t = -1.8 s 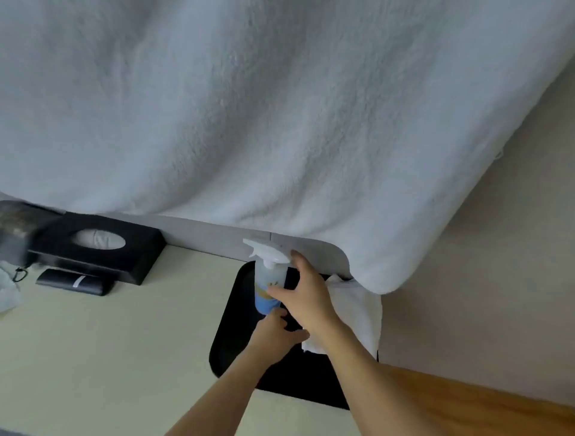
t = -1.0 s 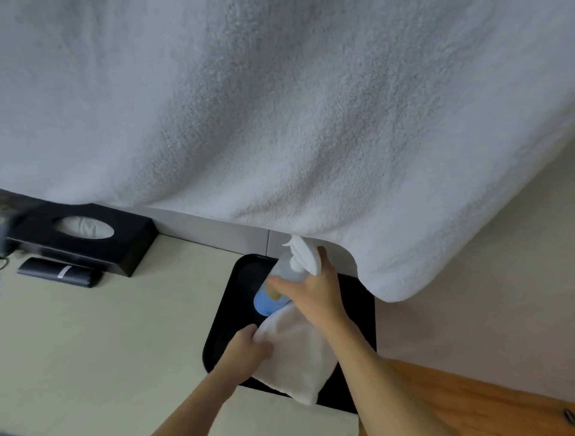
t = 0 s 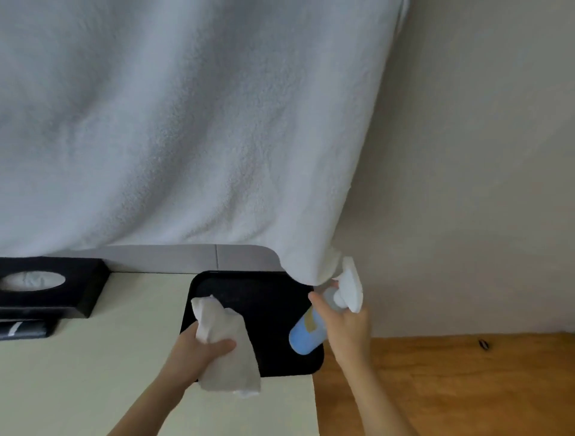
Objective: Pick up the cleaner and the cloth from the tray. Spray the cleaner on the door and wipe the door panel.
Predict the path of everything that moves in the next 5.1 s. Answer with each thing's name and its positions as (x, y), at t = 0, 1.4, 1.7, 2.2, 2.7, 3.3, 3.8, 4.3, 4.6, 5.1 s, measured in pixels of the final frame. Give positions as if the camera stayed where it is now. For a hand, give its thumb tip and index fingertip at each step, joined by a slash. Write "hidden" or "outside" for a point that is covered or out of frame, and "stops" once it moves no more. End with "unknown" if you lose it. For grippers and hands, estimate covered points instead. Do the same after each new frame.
spray bottle of blue cleaner: (318, 318) outside outside outside outside outside outside outside outside outside
white cleaning cloth: (228, 348) outside outside outside outside outside outside outside outside outside
left hand: (233, 344)/(225, 325) outside outside outside outside outside outside outside outside outside
right hand: (311, 294)/(329, 287) outside outside outside outside outside outside outside outside outside

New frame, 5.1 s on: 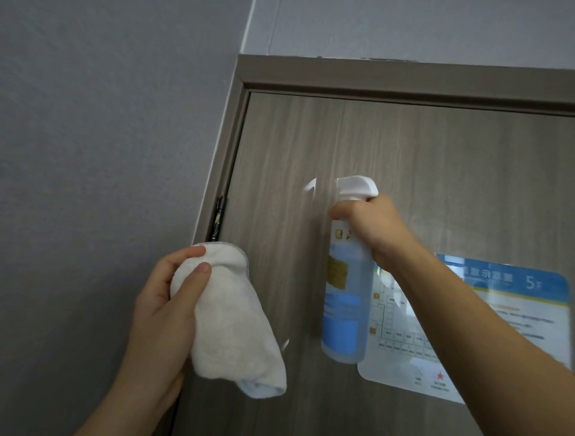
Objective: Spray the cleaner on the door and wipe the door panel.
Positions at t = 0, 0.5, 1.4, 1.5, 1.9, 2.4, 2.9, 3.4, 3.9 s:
spray bottle of blue cleaner: (349, 274) (354, 268) (393, 291) (389, 291) (386, 292) (387, 295) (384, 294) (390, 313) (465, 347)
white cleaning cloth: (230, 316) (241, 302) (301, 179) (300, 181) (299, 204) (296, 176) (290, 210) (285, 275) (312, 221)
left hand: (200, 264)/(207, 248) (218, 253)/(219, 234) (346, 196)/(328, 166) (348, 199)/(326, 153) (330, 224)/(323, 178) (322, 181)/(318, 144) (314, 222)/(314, 182) (305, 301)/(316, 258) (313, 206)/(317, 180)
right hand: (333, 211)/(336, 211) (345, 208)/(346, 205) (381, 224)/(382, 224) (379, 226)/(381, 227) (374, 229)/(379, 227) (375, 229)/(376, 227) (373, 227)/(376, 224) (377, 243)/(377, 240) (445, 260)/(446, 256)

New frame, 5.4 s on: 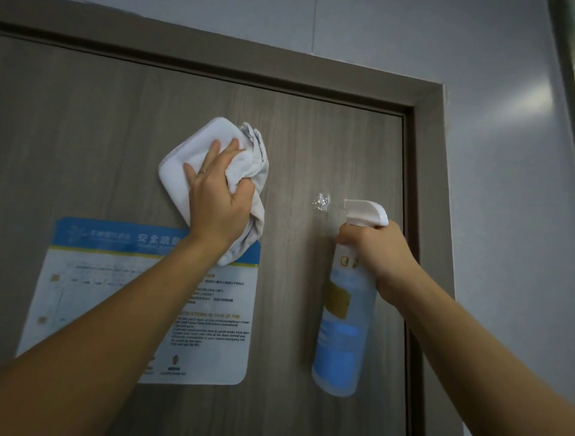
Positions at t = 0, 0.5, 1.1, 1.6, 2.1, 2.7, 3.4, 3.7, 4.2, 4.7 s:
spray bottle of blue cleaner: (349, 301) (368, 308) (373, 312) (374, 313) (373, 313) (400, 349) outside outside outside outside
white cleaning cloth: (220, 184) (250, 184) (297, 274) (302, 214) (301, 213) (292, 259) (61, 319) outside outside outside
left hand: (240, 177)/(236, 145) (276, 181)/(278, 151) (327, 325)/(330, 299) (334, 244)/(328, 222) (328, 239)/(324, 216) (321, 259)/(323, 235) (57, 289)/(47, 288) outside outside outside
right hand: (339, 238)/(341, 238) (353, 240)/(352, 239) (356, 244)/(355, 239) (359, 246)/(359, 240) (357, 245)/(353, 241) (382, 273)/(380, 265) outside outside outside outside

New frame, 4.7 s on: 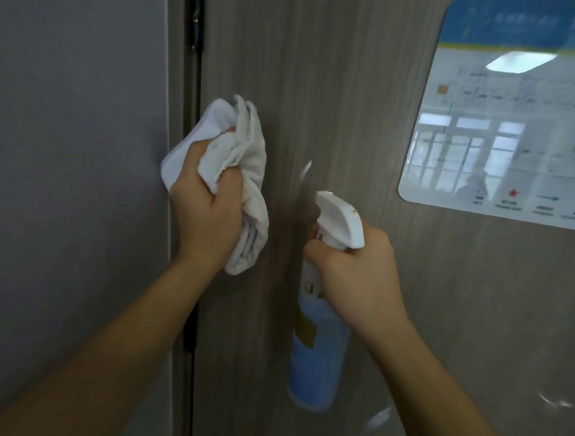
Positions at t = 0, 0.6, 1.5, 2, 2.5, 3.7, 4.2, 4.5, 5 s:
spray bottle of blue cleaner: (319, 316) (330, 297) (383, 312) (382, 373) outside hidden hidden hidden outside
white cleaning cloth: (226, 180) (230, 177) (274, 145) (267, 257) (246, 299) hidden hidden hidden (329, 186)
left hand: (225, 160)/(236, 143) (235, 157)/(239, 133) (311, 163)/(310, 127) (296, 275)/(298, 244) (243, 292)/(243, 260) unknown
right hand: (311, 246)/(321, 249) (324, 235)/(334, 236) (379, 248)/(380, 233) (370, 306)/(375, 295) (337, 375)/(341, 369) unknown

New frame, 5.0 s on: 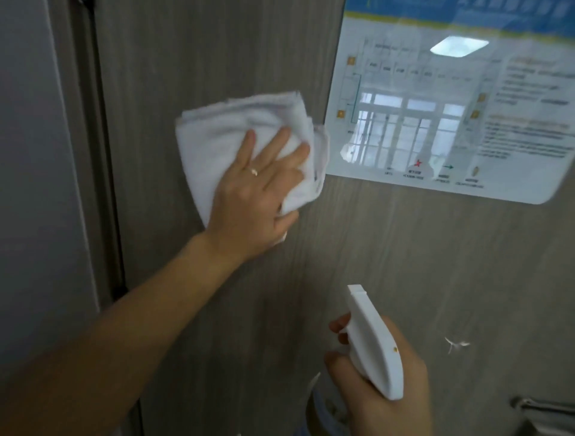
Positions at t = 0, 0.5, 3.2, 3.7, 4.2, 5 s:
spray bottle of blue cleaner: (331, 405) outside hidden hidden hidden outside
white cleaning cloth: (252, 162) (281, 293) (440, 347) hidden hidden (565, 264)
left hand: (286, 188)/(292, 169) (307, 305)/(311, 274) (469, 364)/(465, 353) unknown
right hand: (332, 360)/(329, 340) (394, 428)/(388, 399) unknown

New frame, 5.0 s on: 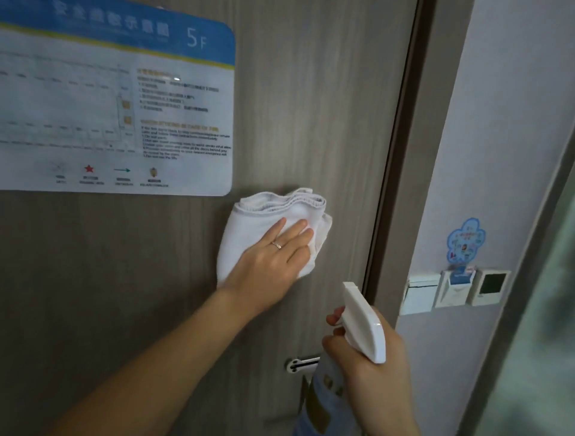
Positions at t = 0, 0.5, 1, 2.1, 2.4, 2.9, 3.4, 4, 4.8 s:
spray bottle of blue cleaner: (328, 391) (333, 430) (345, 420) (257, 409) (259, 424) outside outside outside outside
white cleaning cloth: (271, 241) (269, 240) (268, 271) (241, 310) (241, 312) outside outside outside outside
left hand: (293, 249)/(298, 243) (288, 252)/(304, 235) (319, 309)/(298, 274) (253, 300)/(244, 303) (257, 318)/(250, 305) (5, 277)/outside outside outside outside
right hand: (327, 344)/(328, 320) (331, 368)/(338, 364) (331, 359)/(348, 349) (259, 354)/(264, 341) (258, 368)/(261, 356) (156, 399)/(156, 382) outside outside outside

